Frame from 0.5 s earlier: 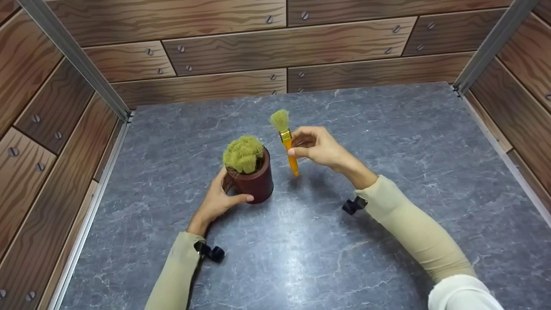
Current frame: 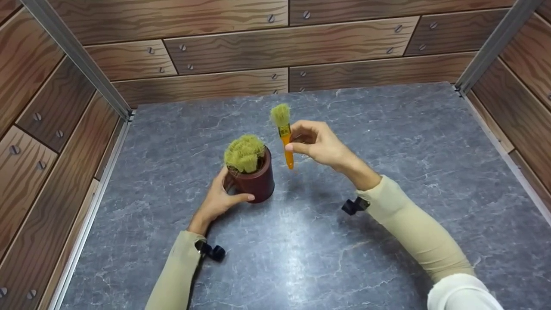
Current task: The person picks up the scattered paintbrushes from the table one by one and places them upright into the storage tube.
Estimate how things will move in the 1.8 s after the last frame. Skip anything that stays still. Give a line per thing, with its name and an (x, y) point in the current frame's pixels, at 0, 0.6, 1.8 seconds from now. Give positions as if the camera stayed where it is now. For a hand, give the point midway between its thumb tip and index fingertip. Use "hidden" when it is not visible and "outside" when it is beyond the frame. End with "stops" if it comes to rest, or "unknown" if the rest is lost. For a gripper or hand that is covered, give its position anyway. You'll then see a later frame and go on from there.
right hand: (292, 149) (284, 145) (269, 143)

